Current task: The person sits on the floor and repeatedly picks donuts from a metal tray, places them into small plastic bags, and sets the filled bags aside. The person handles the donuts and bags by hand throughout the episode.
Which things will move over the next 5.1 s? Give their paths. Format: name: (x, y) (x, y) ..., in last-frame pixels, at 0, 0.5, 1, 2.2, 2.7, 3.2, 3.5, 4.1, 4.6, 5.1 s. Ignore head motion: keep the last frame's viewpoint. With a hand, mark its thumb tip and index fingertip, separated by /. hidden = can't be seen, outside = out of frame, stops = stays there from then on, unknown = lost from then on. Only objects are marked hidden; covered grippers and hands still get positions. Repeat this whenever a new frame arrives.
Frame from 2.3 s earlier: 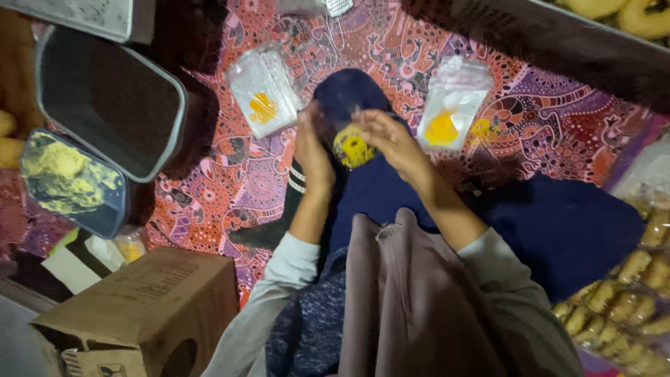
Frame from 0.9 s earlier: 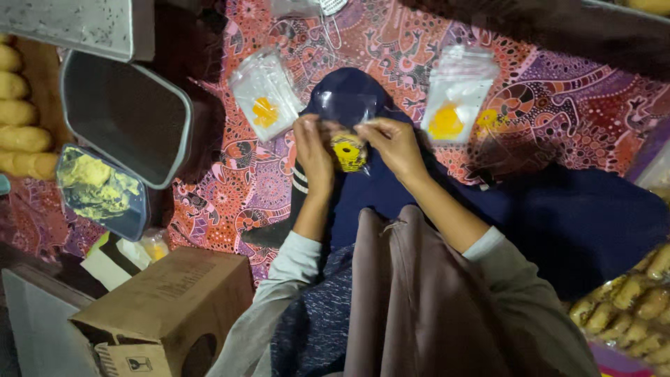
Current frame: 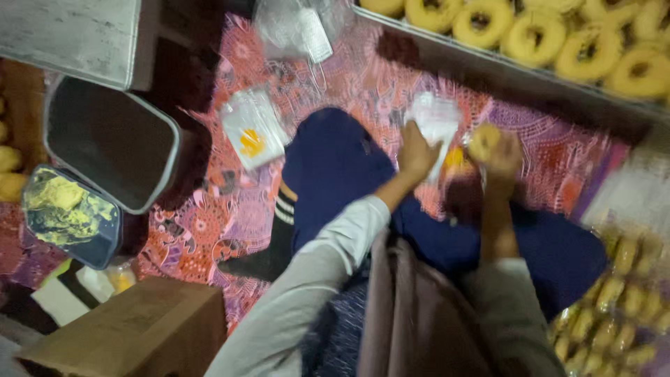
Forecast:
donut in clear bag: (485, 143) (494, 148) (505, 153) stops
sprinkled donut: hidden outside outside (417, 10) outside (412, 74) (410, 103) (407, 140) (393, 144) (351, 166)
small clear plastic bag: hidden (423, 137) (402, 63) outside outside (375, 114) (366, 142) (407, 140) (394, 137) (352, 159)
left hand: (435, 140)/(414, 121) (420, 122)/(419, 116) (397, 67)/(382, 40) outside (423, 25)/outside (362, 114)/(363, 105) (360, 147)/(349, 119) (437, 152)/(450, 117) (376, 121)/(378, 120) (335, 137)/(345, 139)
right hand: (482, 141)/(490, 136) (433, 119)/(431, 112) (410, 65)/(411, 25) (391, 27)/outside (421, 5)/outside (379, 108)/(385, 88) (371, 140)/(374, 128) (492, 148)/(502, 135) (386, 160)/(392, 142) (365, 160)/(361, 150)

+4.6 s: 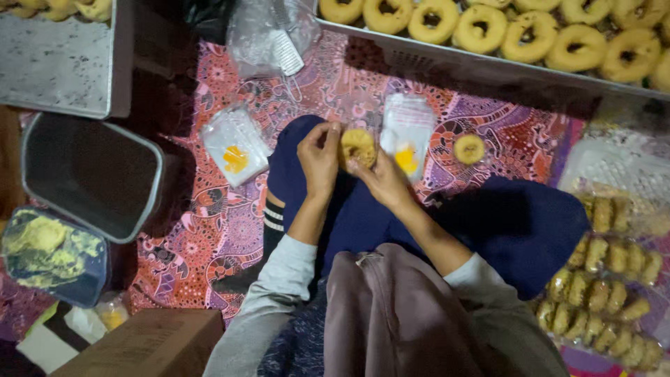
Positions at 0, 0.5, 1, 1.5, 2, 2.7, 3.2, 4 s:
sprinkled donut: (357, 150) (315, 174) (316, 166) (322, 181) (300, 160) (480, 142) (478, 154) (478, 154)
small clear plastic bag: (357, 142) (316, 166) (318, 166) (322, 175) (301, 160) (479, 143) (477, 155) (477, 155)
small clear plastic bag: hidden hidden hidden hidden hidden hidden (410, 137) (474, 50)
left hand: (337, 129)/(339, 128) (298, 148)/(309, 149) (304, 152)/(308, 141) (280, 168)/(290, 158) (284, 177)/(289, 184) (407, 136)/(412, 128) (403, 143)/(406, 131) (464, 91)/(461, 60)
right hand: (352, 165)/(356, 148) (326, 165)/(321, 156) (315, 142)/(306, 126) (331, 180)/(325, 165) (328, 164)/(332, 164) (481, 123)/(508, 111) (437, 109)/(447, 99) (469, 78)/(475, 46)

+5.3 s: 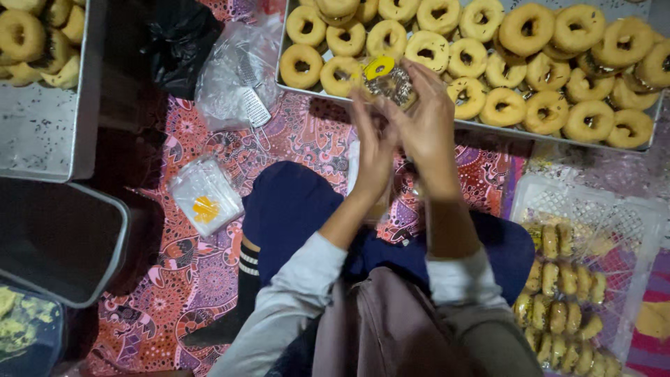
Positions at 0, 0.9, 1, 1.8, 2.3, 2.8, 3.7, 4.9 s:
small clear plastic bag: (443, 193) (443, 193) (443, 193) (443, 193) (443, 193) (443, 193) (458, 194) hidden
sprinkled donut: (390, 86) (319, 207) (312, 218) (302, 233) (294, 208) (407, 196) (442, 181) hidden
small clear plastic bag: (384, 82) (308, 241) (305, 227) (299, 230) (293, 209) (410, 197) (456, 185) hidden
left hand: (389, 129)/(368, 85) (292, 217)/(295, 209) (287, 221)/(292, 212) (293, 228)/(295, 215) (267, 219)/(272, 220) (391, 196)/(387, 197) (442, 194)/(441, 183) (391, 163)/(391, 159)
right hand: (381, 104)/(397, 62) (302, 212)/(289, 196) (316, 195)/(306, 181) (318, 221)/(317, 191) (313, 199)/(309, 202) (423, 197)/(419, 187) (456, 196)/(463, 176) outside

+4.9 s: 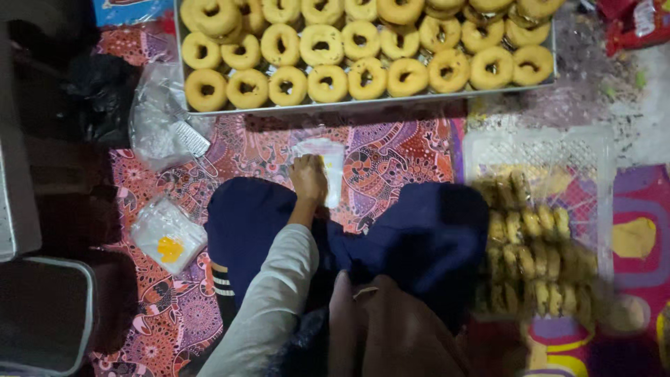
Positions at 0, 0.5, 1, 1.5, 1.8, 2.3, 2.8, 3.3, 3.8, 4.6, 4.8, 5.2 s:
small clear plastic bag: hidden hidden hidden (329, 167) (329, 152) (326, 194) (321, 190) (283, 171) (307, 178) stops
left hand: (318, 163)/(318, 159) (320, 159)/(320, 155) (318, 161)/(319, 161) (320, 158)/(320, 156) (325, 170)/(324, 160) (323, 183)/(323, 182) (322, 184)/(314, 183) (261, 148)/(263, 150) (276, 164)/(279, 162) stops
right hand: (612, 241)/(640, 232) (633, 220)/(654, 212) (643, 232)/(658, 226) unknown

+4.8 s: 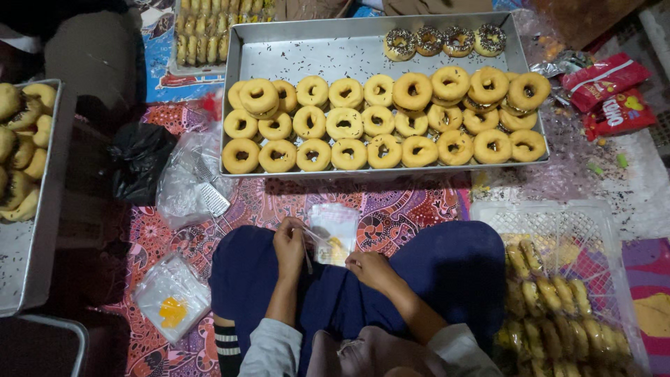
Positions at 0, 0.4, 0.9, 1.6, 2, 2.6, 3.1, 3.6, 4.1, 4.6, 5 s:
small clear plastic bag: (325, 245) (324, 247) (325, 246) (325, 245) (327, 243) (327, 245) (326, 244) (320, 220) (324, 219) (319, 232) (307, 228)
left hand: (299, 227)/(303, 228) (300, 227)/(305, 226) (301, 226)/(304, 227) (300, 226)/(306, 227) (302, 227)/(307, 228) (318, 230)/(314, 222) (321, 234)/(319, 230) (333, 244)/(331, 238) (320, 221)/(337, 211) (301, 220)/(307, 211) (298, 206)/(303, 203)
right hand: (347, 265)/(347, 261) (348, 264)/(347, 260) (346, 264)/(346, 259) (347, 257)/(346, 255) (351, 248)/(348, 236) (335, 259)/(331, 247) (336, 246)/(334, 245) (326, 238)/(323, 222) (326, 235)/(319, 217) (319, 249)/(315, 232) (376, 201)/(371, 198)

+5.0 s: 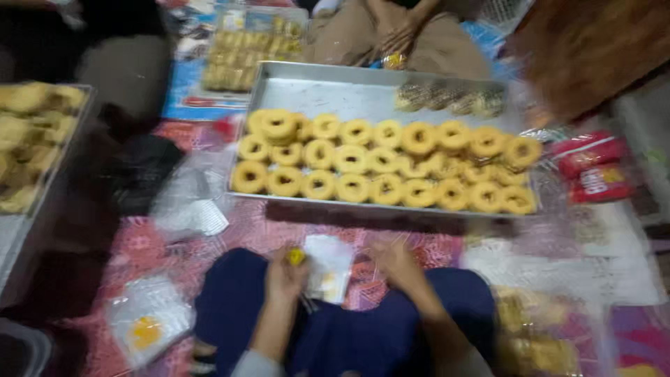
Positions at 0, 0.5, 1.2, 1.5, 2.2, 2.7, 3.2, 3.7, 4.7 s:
small clear plastic bag: (295, 262) (316, 242) (294, 255) (291, 247) (236, 327) (216, 339) (218, 320) (219, 302) (246, 327)
sprinkled donut: (419, 137) (398, 138) (308, 266) (295, 256) (230, 332) (212, 341) (215, 328) (219, 311) (245, 325)
left hand: (289, 238)/(293, 235) (300, 214)/(313, 212) (260, 237)/(289, 215) (321, 293)/(283, 277) (218, 327)/(219, 320) (210, 320)/(215, 310) (205, 318)/(208, 308) (194, 326)/(187, 314) (216, 345)/(218, 351)
right hand: (370, 242)/(364, 237) (383, 148)/(408, 119) (309, 279)/(323, 244) (309, 270)/(313, 237) (258, 318)/(258, 311) (216, 323)/(201, 311) (232, 317)/(223, 303) (238, 327)/(229, 303) (268, 314)/(274, 319)

